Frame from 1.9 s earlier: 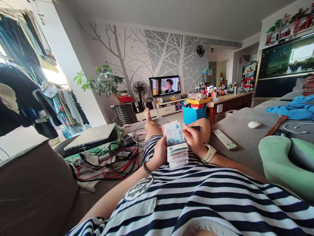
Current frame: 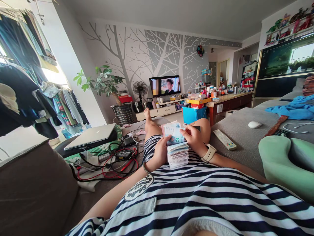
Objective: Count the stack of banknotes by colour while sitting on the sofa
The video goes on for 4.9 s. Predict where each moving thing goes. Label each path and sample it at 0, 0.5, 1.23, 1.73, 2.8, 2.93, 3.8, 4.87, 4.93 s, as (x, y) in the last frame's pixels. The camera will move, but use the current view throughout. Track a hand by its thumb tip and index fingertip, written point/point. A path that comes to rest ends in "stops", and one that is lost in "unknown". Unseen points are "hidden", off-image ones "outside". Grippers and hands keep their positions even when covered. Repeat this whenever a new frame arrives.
left hand: (172, 136)/(172, 138) (169, 135)/(170, 140) (168, 142)/(173, 141) stops

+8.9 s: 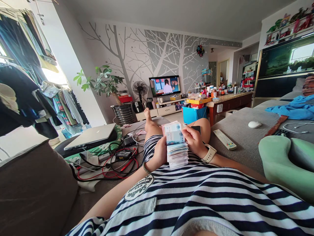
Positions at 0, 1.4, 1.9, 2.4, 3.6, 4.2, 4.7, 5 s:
left hand: (170, 144)/(171, 144) (172, 136)/(172, 137) (168, 135)/(171, 141) (169, 138)/(171, 141) (168, 135)/(173, 138) (168, 137)/(172, 141) (168, 139)/(171, 142) (169, 143)/(172, 143)

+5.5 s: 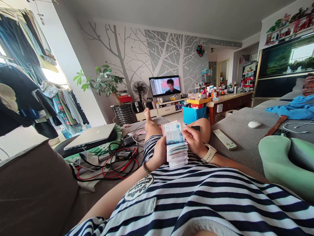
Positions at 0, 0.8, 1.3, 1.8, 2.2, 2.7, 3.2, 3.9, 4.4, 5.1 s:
left hand: (170, 143)/(171, 143) (171, 135)/(173, 136) (168, 139)/(171, 141) (169, 141)/(173, 142) (169, 141)/(171, 143) (168, 139)/(171, 143) (167, 137)/(169, 142) (168, 137)/(170, 141) (168, 139)/(171, 142) (169, 141)/(171, 143)

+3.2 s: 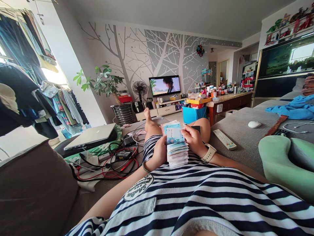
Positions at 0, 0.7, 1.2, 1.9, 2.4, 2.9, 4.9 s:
left hand: (167, 136)/(169, 142) (168, 137)/(170, 141) (168, 139)/(171, 142) (169, 141)/(171, 142) stops

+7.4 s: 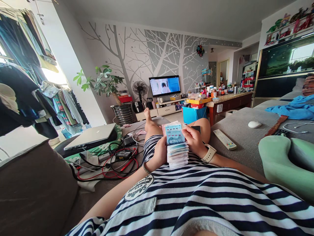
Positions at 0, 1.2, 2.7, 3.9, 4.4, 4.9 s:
left hand: (167, 141)/(170, 144) (168, 142)/(173, 141) (170, 144)/(172, 143) (167, 135)/(170, 140) (167, 137)/(171, 143) unknown

